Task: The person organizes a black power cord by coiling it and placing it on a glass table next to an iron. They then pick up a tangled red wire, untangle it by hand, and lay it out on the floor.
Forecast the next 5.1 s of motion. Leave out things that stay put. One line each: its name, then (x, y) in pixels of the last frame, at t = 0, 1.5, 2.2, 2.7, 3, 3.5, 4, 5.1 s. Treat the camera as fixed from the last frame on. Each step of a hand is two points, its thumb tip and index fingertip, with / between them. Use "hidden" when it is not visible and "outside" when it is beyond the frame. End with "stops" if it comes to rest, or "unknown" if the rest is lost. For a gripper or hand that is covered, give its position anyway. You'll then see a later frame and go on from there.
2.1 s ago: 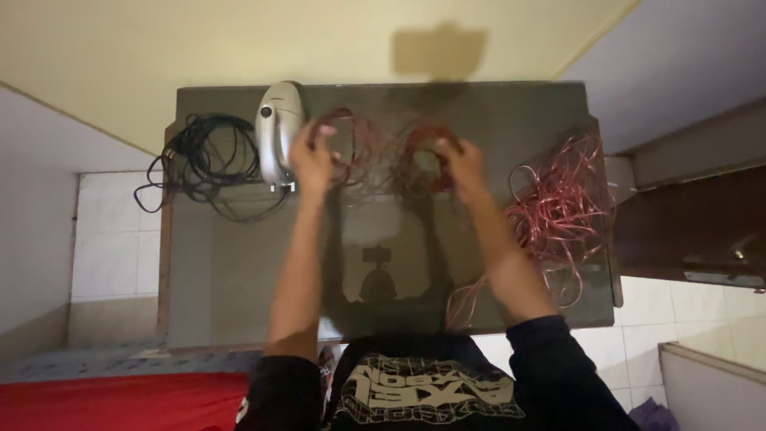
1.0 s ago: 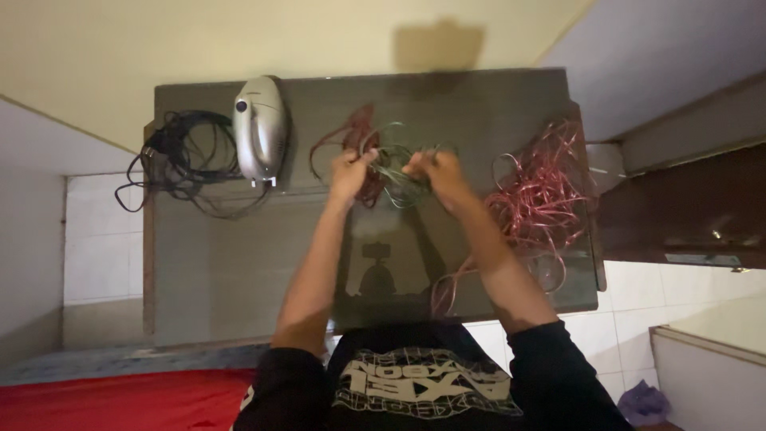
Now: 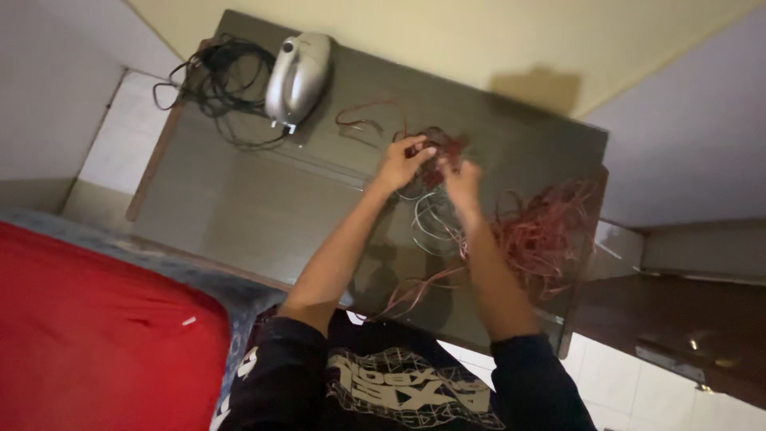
black power cord: (225, 84) (293, 83) (234, 135) (281, 185) (284, 192) (244, 153) stops
silver iron-like appliance: (298, 79) (375, 71) (364, 97) (363, 110) (365, 116) (325, 101) stops
left hand: (433, 151)/(426, 139) (296, 107)/(292, 102) (221, 117)/(214, 113) (321, 181)/(302, 165) (336, 188)/(302, 173) (331, 166)/(296, 145) (345, 226)/(326, 204) (446, 315)/(437, 298)
right hand: (440, 160)/(442, 161) (373, 81)/(379, 81) (359, 102)/(364, 101) (360, 114)/(364, 114) (356, 126)/(360, 125) (378, 142)/(389, 132) (404, 205)/(421, 193) (501, 298)/(525, 278)

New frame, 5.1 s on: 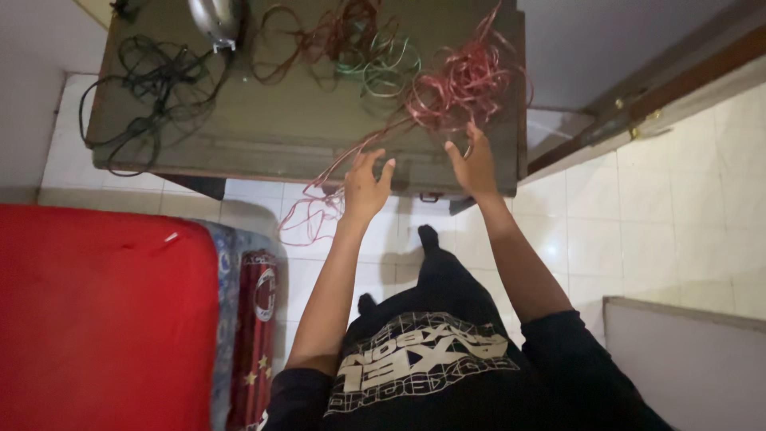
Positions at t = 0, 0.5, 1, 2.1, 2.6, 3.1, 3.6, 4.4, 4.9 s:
long shiny pinkish-red wire: (464, 84) (499, 86) (478, 98) (399, 118) (420, 63) (382, 123) (293, 228) (247, 325) (288, 327)
left hand: (391, 163)/(381, 151) (462, 109)/(444, 98) (453, 142)/(445, 130) (378, 122)/(350, 98) (372, 107)/(367, 98) (314, 182)/(308, 183) (196, 241)/(222, 241) (188, 284)/(177, 282) (218, 326)/(218, 325)
right hand: (449, 147)/(471, 123) (498, 98)/(548, 71) (482, 104)/(500, 75) (427, 125)/(415, 111) outside outside/(477, 0) (329, 149)/(320, 154) (105, 281)/(128, 265) (156, 200)/(148, 204)

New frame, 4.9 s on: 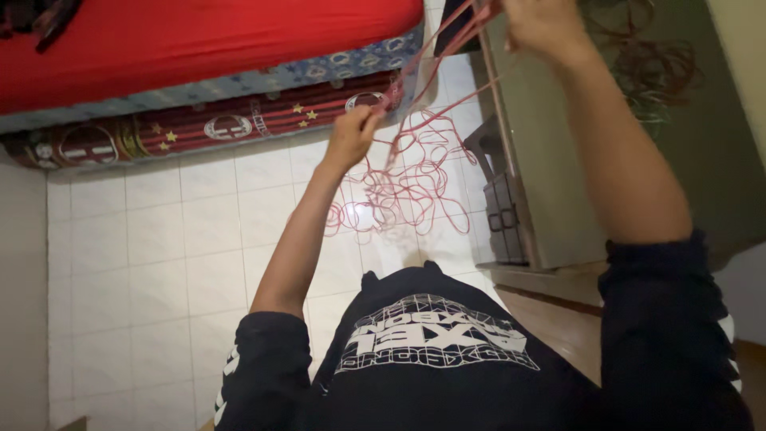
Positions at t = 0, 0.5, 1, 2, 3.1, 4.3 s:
long shiny pinkish-red wire: (405, 174) (415, 186) (425, 202) (397, 184) (380, 196) (394, 181)
left hand: (380, 115)/(377, 115) (379, 128)/(360, 119) (261, 68)/(264, 74) outside (379, 129)/(386, 126) (125, 108)/(149, 91)
right hand: (497, 12)/(488, 8) (555, 23)/(548, 37) (514, 101)/(514, 96) (432, 125)/(428, 123) (410, 158)/(404, 158) (638, 91)/(634, 87)

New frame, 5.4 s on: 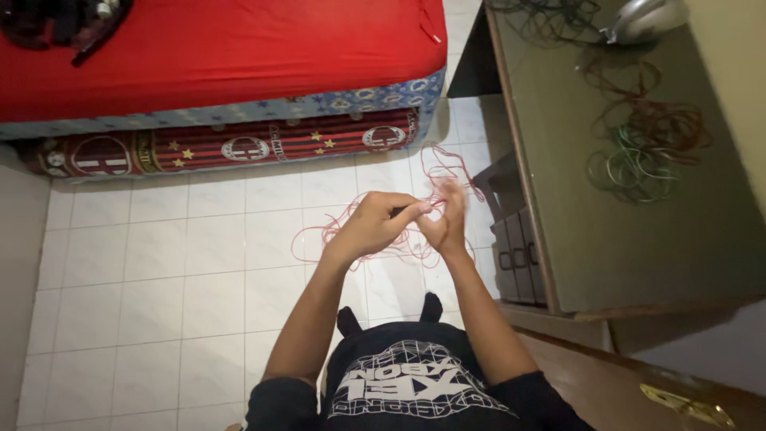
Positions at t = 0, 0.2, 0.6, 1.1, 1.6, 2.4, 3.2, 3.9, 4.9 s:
long shiny pinkish-red wire: (401, 233) (380, 217) (379, 209) (379, 219) (364, 215) (359, 219) (387, 230) (417, 224) (346, 198)
left hand: (418, 209)/(421, 209) (321, 157)/(336, 157) (104, 122)/(136, 134) (304, 158)/(250, 107) (355, 141)/(365, 150) (110, 151)/(134, 158) (401, 156)/(410, 156) (104, 101)/(121, 112) (343, 127)/(336, 110)
right hand: (417, 206)/(435, 190) (419, 192)/(418, 196) (470, 163)/(480, 144) (388, 82)/(385, 83) (366, 121)/(379, 99) (440, 180)/(441, 191) (426, 133)/(414, 147) (453, 190)/(448, 182) (339, 106)/(352, 112)

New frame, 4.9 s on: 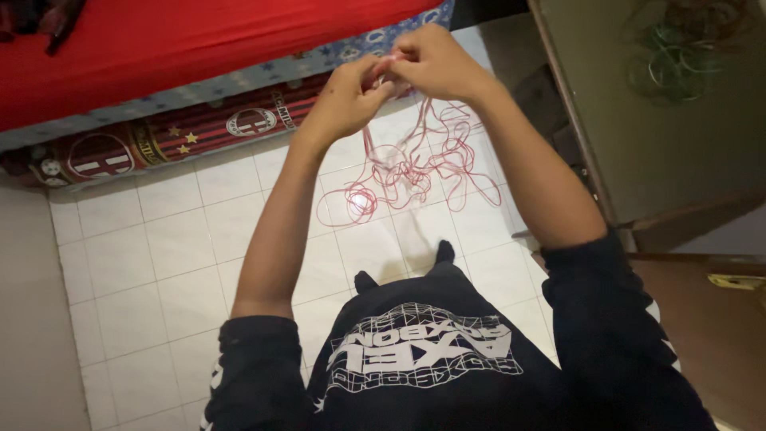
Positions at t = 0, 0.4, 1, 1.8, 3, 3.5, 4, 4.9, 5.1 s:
long shiny pinkish-red wire: (407, 168) (406, 167) (398, 159) (393, 171) (371, 180) (365, 183) (356, 183) stops
left hand: (398, 91)/(386, 73) (325, 14)/(317, 25) (1, 84)/(41, 106) (366, 146)/(353, 114) (326, 158)/(289, 115) (278, 116)/(276, 115) (87, 146)/(86, 144) (283, 115)/(278, 117) (156, 87)/(161, 100)
right hand: (391, 67)/(404, 72) (408, 105)/(423, 109) (500, 80)/(490, 89) (364, 125)/(362, 121) (371, 114)/(382, 120) (400, 117)/(407, 116) (438, 108)/(446, 119) (379, 139)/(395, 142) (408, 125)/(420, 128)

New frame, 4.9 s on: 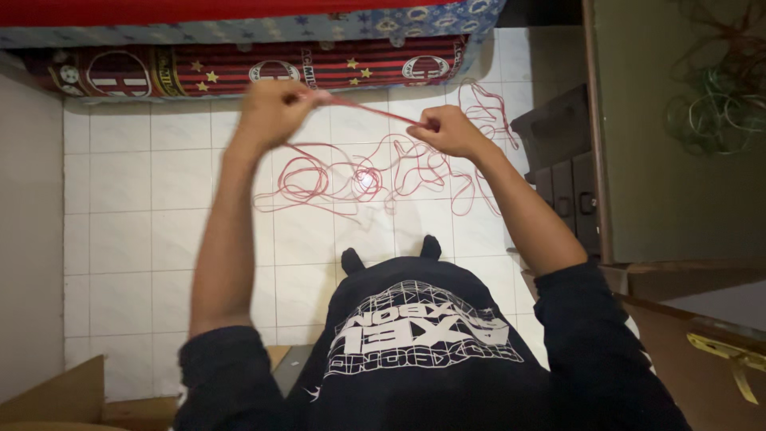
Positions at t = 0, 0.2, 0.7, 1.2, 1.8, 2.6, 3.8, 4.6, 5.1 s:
long shiny pinkish-red wire: (383, 177) (381, 174) (379, 180) (391, 161) (376, 158) (360, 165) (340, 191) (375, 178) (358, 161)
left hand: (319, 94)/(314, 94) (196, 46)/(199, 59) (325, 173)/(300, 130) (333, 125)/(342, 130) (212, 108)/(200, 91) (305, 109)/(312, 99) (305, 134)/(307, 128) (346, 165)/(327, 141) (311, 136)/(314, 124)
right hand: (413, 132)/(430, 137) (446, 120)/(458, 125) (384, 151)/(392, 151) (411, 137)/(417, 135) (467, 142)/(464, 154) (402, 147)/(414, 151) (338, 147)/(358, 151) (405, 135)/(415, 145) (384, 148)/(406, 151)

